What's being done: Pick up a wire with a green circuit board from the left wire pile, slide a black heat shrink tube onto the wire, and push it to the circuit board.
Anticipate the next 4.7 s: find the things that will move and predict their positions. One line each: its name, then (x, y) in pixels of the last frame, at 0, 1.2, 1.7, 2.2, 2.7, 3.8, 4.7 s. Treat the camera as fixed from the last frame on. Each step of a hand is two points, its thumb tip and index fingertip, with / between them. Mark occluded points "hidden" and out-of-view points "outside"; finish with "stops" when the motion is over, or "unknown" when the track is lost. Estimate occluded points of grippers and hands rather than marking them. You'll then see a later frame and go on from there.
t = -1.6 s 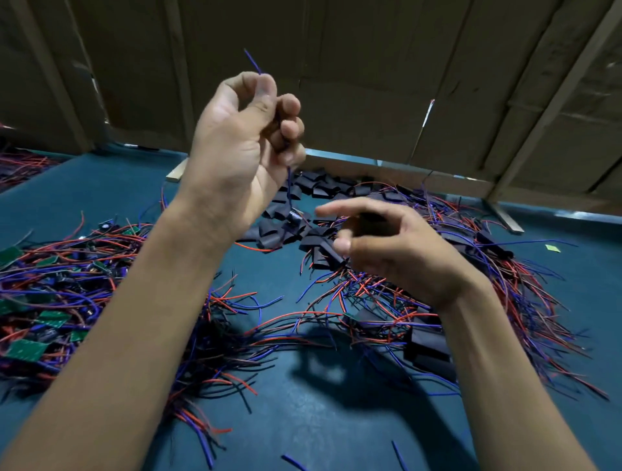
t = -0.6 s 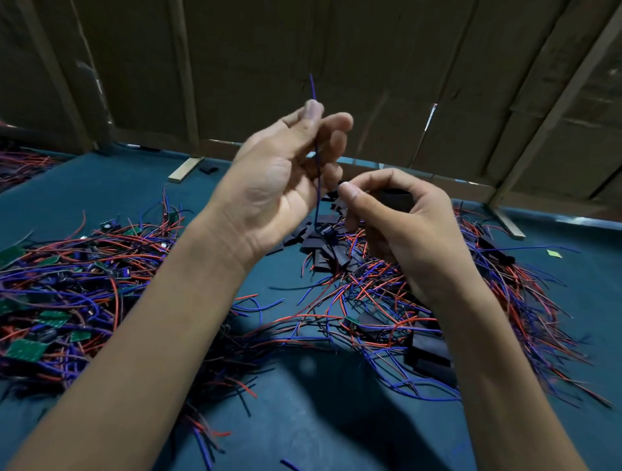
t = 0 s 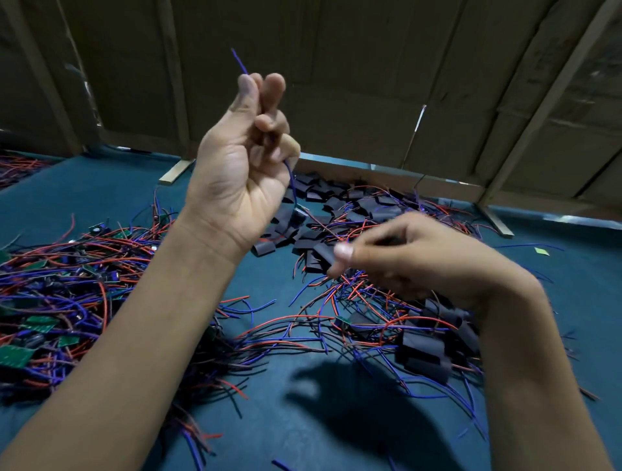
green circuit board with wires: (294, 199) (302, 249) (266, 263) (300, 277) (290, 262) (344, 210) (364, 176)
black heat shrink tube: (391, 240) (399, 195) (388, 206) (393, 168) (374, 165) (407, 166) (379, 174)
left hand: (254, 83)/(264, 84) (353, 157)/(365, 154) (369, 210)/(375, 202) (361, 188)/(355, 173) (355, 196)/(340, 157) (340, 223)/(362, 180) (364, 185)/(354, 180)
right hand: (338, 255)/(338, 276) (339, 209)/(361, 213) (346, 220)/(370, 206) (371, 199)/(389, 148) (385, 163)/(372, 155) (405, 165)/(391, 163) (384, 154)/(376, 176)

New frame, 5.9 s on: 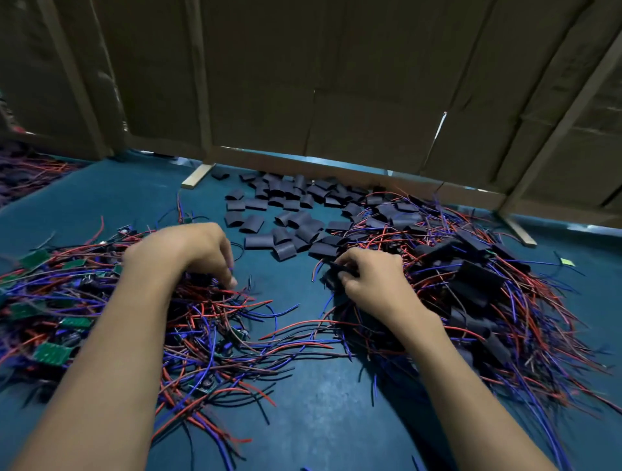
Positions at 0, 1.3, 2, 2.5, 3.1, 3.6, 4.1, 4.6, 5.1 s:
green circuit board with wires: hidden (323, 338) (297, 145) (268, 123) (264, 125) (304, 130) (360, 180) (355, 185) (393, 183)
black heat shrink tube: (335, 277) (392, 232) (405, 203) (331, 253) (320, 259) (331, 231) (369, 200) (370, 198) (408, 188)
left hand: (238, 285)/(229, 269) (325, 352)/(315, 328) (294, 136)/(292, 149) (259, 115)/(265, 131) (257, 116)/(264, 128) (295, 121)/(300, 122) (359, 188)/(358, 184) (347, 200)/(339, 195) (307, 213)/(341, 169)
right hand: (342, 269)/(338, 257) (389, 216)/(361, 217) (386, 198)/(372, 202) (314, 274)/(307, 248) (303, 279)/(296, 256) (306, 242)/(313, 218) (347, 213)/(354, 187) (355, 214)/(354, 197) (386, 199)/(392, 195)

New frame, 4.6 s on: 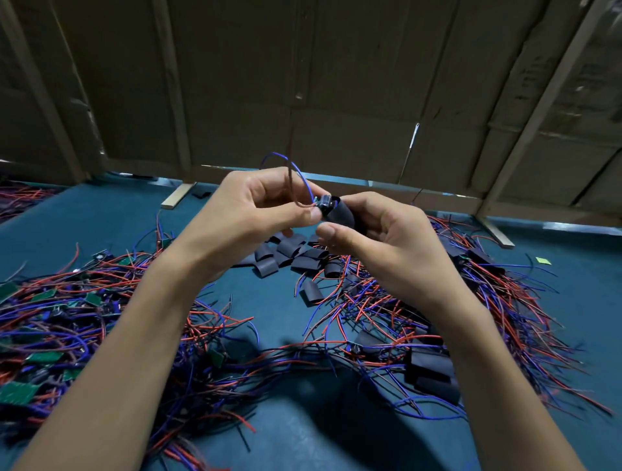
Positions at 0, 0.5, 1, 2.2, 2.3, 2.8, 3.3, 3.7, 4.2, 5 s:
green circuit board with wires: (324, 202) (361, 197) hidden hidden hidden hidden hidden hidden hidden hidden
black heat shrink tube: (339, 214) (376, 202) hidden hidden hidden hidden hidden hidden hidden hidden
green circuit board with wires: hidden hidden hidden (290, 244) (294, 220) (309, 224) (301, 231) (290, 251) (282, 261) (304, 267)
black heat shrink tube: (311, 291) (311, 291) (311, 291) (307, 232) (318, 209) (337, 184) (347, 190) (391, 166) (405, 164) (370, 170)
left hand: (317, 217)/(310, 212) (281, 230)/(313, 185) (229, 309)/(214, 307) (302, 176)/(308, 175) (304, 175)/(313, 180) (287, 196)/(321, 180) (297, 153)/(310, 177) (303, 135)/(341, 153) (339, 172)/(354, 193) (344, 172)/(352, 181)
right hand: (324, 230)/(325, 213) (356, 214)/(362, 210) (385, 238)/(376, 192) (318, 233)/(297, 187) (325, 217)/(293, 191) (347, 187)/(316, 185) (348, 201)/(308, 196) (398, 163)/(371, 163) (414, 161)/(388, 159) (377, 173)/(363, 165)

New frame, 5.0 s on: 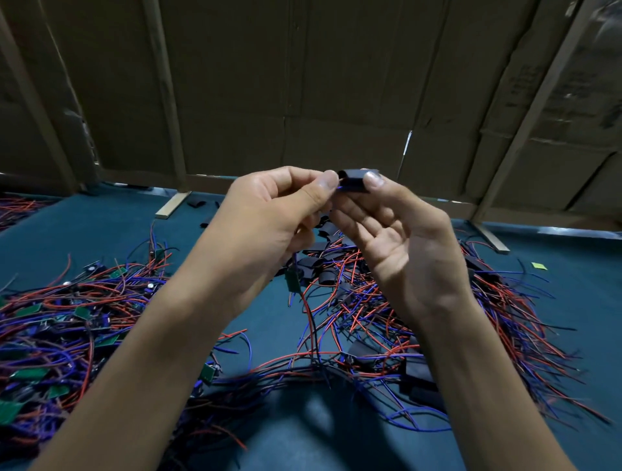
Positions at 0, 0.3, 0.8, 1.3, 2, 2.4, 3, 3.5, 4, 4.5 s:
green circuit board with wires: (293, 279) (279, 270) (284, 273) (297, 284) (321, 188) (352, 210) (381, 212) (373, 202) (414, 219) hidden
black heat shrink tube: (356, 181) (388, 175) (382, 176) (369, 190) (422, 173) (412, 210) (401, 208) (393, 202) (424, 217) hidden
left hand: (331, 183)/(339, 192) (311, 172)/(322, 180) (327, 181)/(338, 186) (356, 234)/(335, 210) (319, 211)/(338, 187) (339, 220)/(351, 175) (374, 224)/(374, 212) (367, 209)/(365, 208) (354, 221)/(365, 206) (208, 329)/(204, 323)
right hand: (365, 183)/(351, 175) (403, 178)/(381, 166) (392, 179)/(376, 171) (374, 193)/(377, 174) (427, 170)/(424, 163) (403, 179)/(392, 178) (443, 170)/(383, 173) (433, 165)/(367, 165) (403, 188)/(398, 174) (430, 245)/(453, 229)

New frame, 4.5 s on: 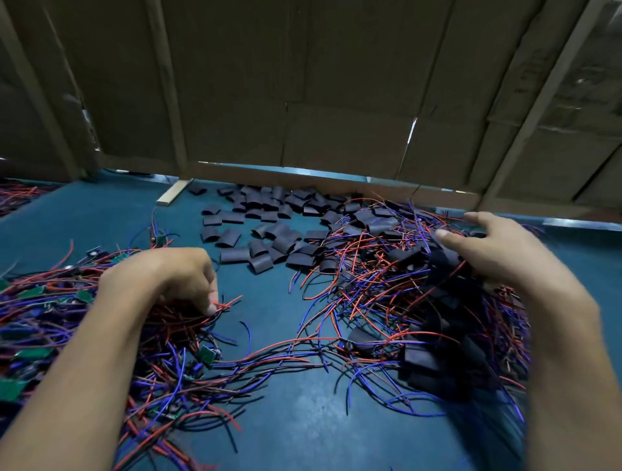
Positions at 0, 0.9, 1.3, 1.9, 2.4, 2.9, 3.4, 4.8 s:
green circuit board with wires: (216, 309) (303, 246) (304, 285) (365, 251) (370, 223) (377, 241) (372, 252) (362, 210)
black heat shrink tube: hidden hidden hidden (261, 267) (283, 239) (313, 224) (297, 226) (317, 174)
green circuit board with wires: hidden hidden (276, 281) (330, 362) stops
left hand: (209, 314)/(205, 308) (314, 157)/(313, 149) (290, 148)/(293, 145) (272, 278)/(265, 260) (305, 258)/(303, 236) (315, 238)/(330, 198) (306, 215)/(310, 199) (317, 173)/(318, 162)
right hand: (432, 233)/(456, 217) (307, 213)/(343, 170) (296, 254)/(287, 256) (354, 196)/(339, 215) (380, 207)/(339, 186) (339, 231)/(334, 244) (343, 219)/(327, 242) (336, 226)/(339, 181)

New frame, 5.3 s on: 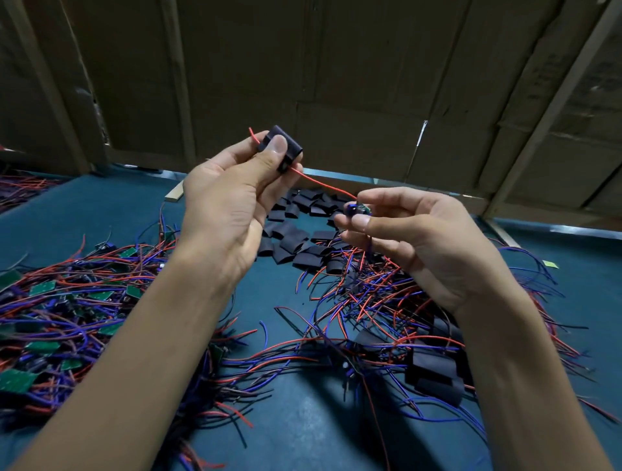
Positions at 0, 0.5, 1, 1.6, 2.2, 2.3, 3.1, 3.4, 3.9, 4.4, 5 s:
green circuit board with wires: (356, 210) (351, 189) (348, 201) (449, 179) hidden hidden hidden hidden hidden hidden hidden
black heat shrink tube: (280, 149) (332, 172) (341, 198) (441, 175) hidden hidden hidden hidden hidden hidden hidden
green circuit board with wires: (348, 365) (348, 365) (348, 365) (348, 365) (369, 263) (344, 237) (409, 227) (418, 233) (401, 239) (409, 228) (415, 220)
black heat shrink tube: hidden hidden hidden hidden hidden hidden hidden hidden (294, 269) (324, 232) (337, 221)
left hand: (283, 144)/(280, 140) (333, 165)/(333, 168) (344, 177)/(343, 190) (370, 263)/(361, 231) (373, 270)/(378, 263) (361, 223)/(363, 218) (273, 273)/(269, 237) (294, 268)/(286, 258) (292, 277)/(290, 255) (322, 249)/(331, 213) (334, 239)/(346, 200)
right hand: (359, 230)/(356, 207) (358, 207)/(352, 188) (349, 217)/(360, 199) (452, 189)/(454, 172) (442, 223)/(430, 200) (422, 228)/(413, 215) (429, 163)/(387, 189) (412, 184)/(380, 188) (391, 198)/(369, 212) (378, 205)/(378, 211) (394, 206)/(401, 218)

